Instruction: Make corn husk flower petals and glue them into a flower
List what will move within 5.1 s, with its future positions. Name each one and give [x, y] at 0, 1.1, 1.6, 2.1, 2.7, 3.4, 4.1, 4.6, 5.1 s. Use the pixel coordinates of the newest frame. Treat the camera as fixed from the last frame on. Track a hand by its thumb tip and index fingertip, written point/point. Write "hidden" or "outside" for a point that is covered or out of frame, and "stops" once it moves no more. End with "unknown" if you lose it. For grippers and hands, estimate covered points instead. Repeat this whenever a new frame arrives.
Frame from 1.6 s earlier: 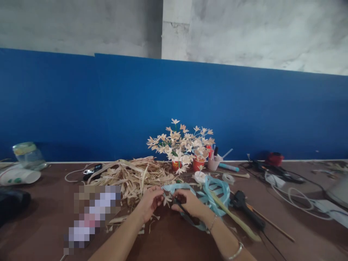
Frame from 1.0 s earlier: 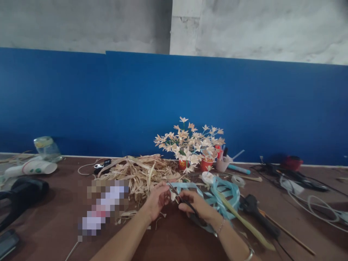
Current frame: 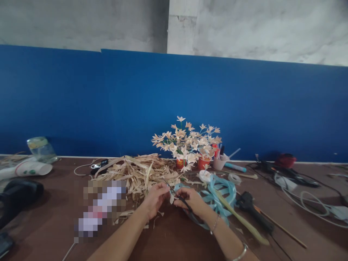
small corn husk flower: [172, 198] [171, 199] [170, 200] [173, 199] [169, 197] [171, 201] [168, 198] [166, 205] [160, 206]
right hand: [173, 203]/[176, 200] [175, 202]/[177, 200] [175, 205]/[177, 200] [173, 205]/[175, 197] [176, 202]/[176, 194] [179, 199]/[176, 193] [177, 199]/[179, 197] [178, 203]/[179, 201] [179, 206]/[180, 208]

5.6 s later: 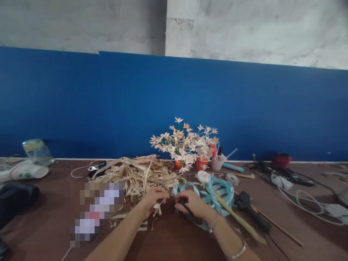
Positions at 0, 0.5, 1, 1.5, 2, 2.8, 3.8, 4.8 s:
black-handled scissors: [180, 203] [180, 204] [180, 205] [179, 205] [179, 204] [177, 205] [173, 211] [173, 211]
small corn husk flower: [158, 207] [157, 208] [156, 207] [157, 207] [156, 205] [167, 208] [207, 171] [210, 178]
left hand: [170, 195]/[169, 196] [169, 195]/[167, 197] [169, 195]/[168, 197] [169, 196]/[167, 198] [168, 191]/[167, 193] [169, 192]/[164, 193] [168, 188]/[170, 191] [168, 189]/[169, 190]
right hand: [176, 208]/[177, 209] [176, 208]/[176, 209] [175, 209]/[174, 209] [175, 209]/[175, 209] [173, 206]/[174, 204] [179, 209]/[179, 200] [204, 174]/[204, 177] [210, 179]/[212, 178]

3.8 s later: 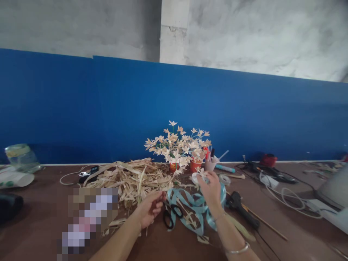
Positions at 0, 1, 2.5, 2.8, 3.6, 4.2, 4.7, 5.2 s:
small corn husk flower: [201, 173] [204, 180] hidden hidden hidden hidden hidden hidden
left hand: [163, 191]/[164, 194] [162, 192]/[164, 193] [162, 201]/[164, 207] [158, 200]/[161, 207] [136, 186]/[133, 181] [147, 186]/[146, 185] [145, 187]/[148, 195] [138, 187]/[142, 194]
right hand: [198, 176]/[198, 178] [204, 181]/[205, 180] [145, 175]/[147, 174] [152, 173]/[150, 176] [152, 198]/[151, 198] [163, 199]/[162, 199] [157, 182]/[152, 181] [137, 169]/[131, 167]

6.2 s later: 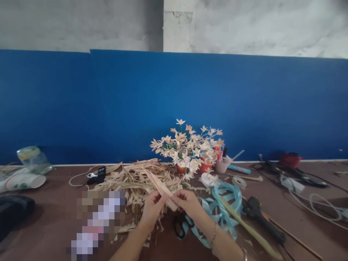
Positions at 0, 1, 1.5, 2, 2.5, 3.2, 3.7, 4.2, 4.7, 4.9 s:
black-handled scissors: [179, 223] [179, 223] [179, 223] [179, 223] [179, 223] [179, 223] [180, 220] [187, 209] [174, 201] [173, 202]
wide corn husk strip: [162, 189] [157, 189] [161, 192] [162, 188] [169, 187] [153, 188] [160, 191] [150, 188] [155, 188] [155, 189]
left hand: [168, 193]/[168, 199] [168, 193]/[166, 195] [169, 194]/[168, 202] [166, 192]/[164, 205] unknown
right hand: [169, 197]/[174, 202] [170, 197]/[171, 197] [172, 193]/[174, 195] [174, 196]/[178, 201] [180, 186]/[181, 192] [172, 202]/[169, 201] [188, 221]/[182, 210] [192, 222]/[185, 209] [165, 203]/[170, 203] [165, 205]/[170, 205]

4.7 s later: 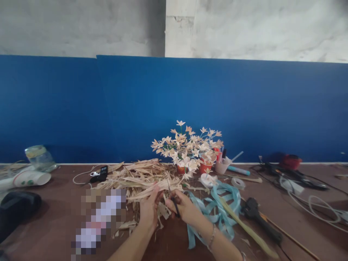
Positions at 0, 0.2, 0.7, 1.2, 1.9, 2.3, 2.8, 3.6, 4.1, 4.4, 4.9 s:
black-handled scissors: [174, 200] [173, 201] [177, 194] [180, 194] [178, 194] [172, 204] [172, 204] [173, 204] [175, 205] [175, 206] [179, 209]
wide corn husk strip: [155, 188] [155, 188] [153, 187] [163, 189] [159, 190] [153, 188] stops
left hand: [159, 187]/[157, 184] [158, 187]/[156, 183] [162, 192]/[159, 181] [171, 194]/[170, 198] [167, 189]/[165, 198] [161, 185]/[159, 192] [160, 184]/[158, 192] [157, 183]/[157, 192] [159, 182]/[159, 193] [161, 184]/[160, 195] [161, 184]/[159, 197]
right hand: [165, 202]/[170, 202] [165, 203]/[169, 204] [169, 198]/[173, 195] [172, 198]/[177, 191] [170, 198]/[175, 194] [165, 207]/[168, 207] [164, 207]/[169, 208] [167, 210]/[173, 211] [170, 214]/[176, 214] [172, 217]/[178, 216] [174, 219]/[178, 216]

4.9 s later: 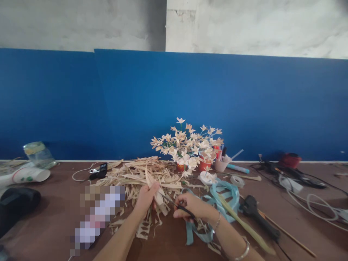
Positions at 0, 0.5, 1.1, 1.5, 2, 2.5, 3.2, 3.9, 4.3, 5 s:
black-handled scissors: [178, 207] [178, 209] [177, 209] [177, 208] [175, 206] [174, 205] [177, 198] [176, 197] [182, 206] [173, 202]
wide corn husk strip: [153, 186] [151, 185] [150, 184] [149, 184] [148, 184] [148, 184] [150, 184] [147, 183] [147, 181] [151, 184]
left hand: [161, 182]/[158, 194] [157, 180]/[156, 192] [156, 179]/[155, 191] [154, 179]/[154, 190] [152, 178]/[157, 189] [154, 179]/[158, 188] [160, 184]/[159, 188] [156, 182]/[154, 186] [156, 181]/[155, 183] [159, 182]/[158, 186]
right hand: [173, 216]/[177, 213] [171, 219]/[176, 214] [171, 220]/[174, 214] [170, 218]/[175, 212] [169, 213]/[173, 209] [167, 213]/[171, 209] [168, 201]/[172, 194] [171, 203]/[173, 195] [184, 216]/[177, 207] [166, 209]/[171, 205]

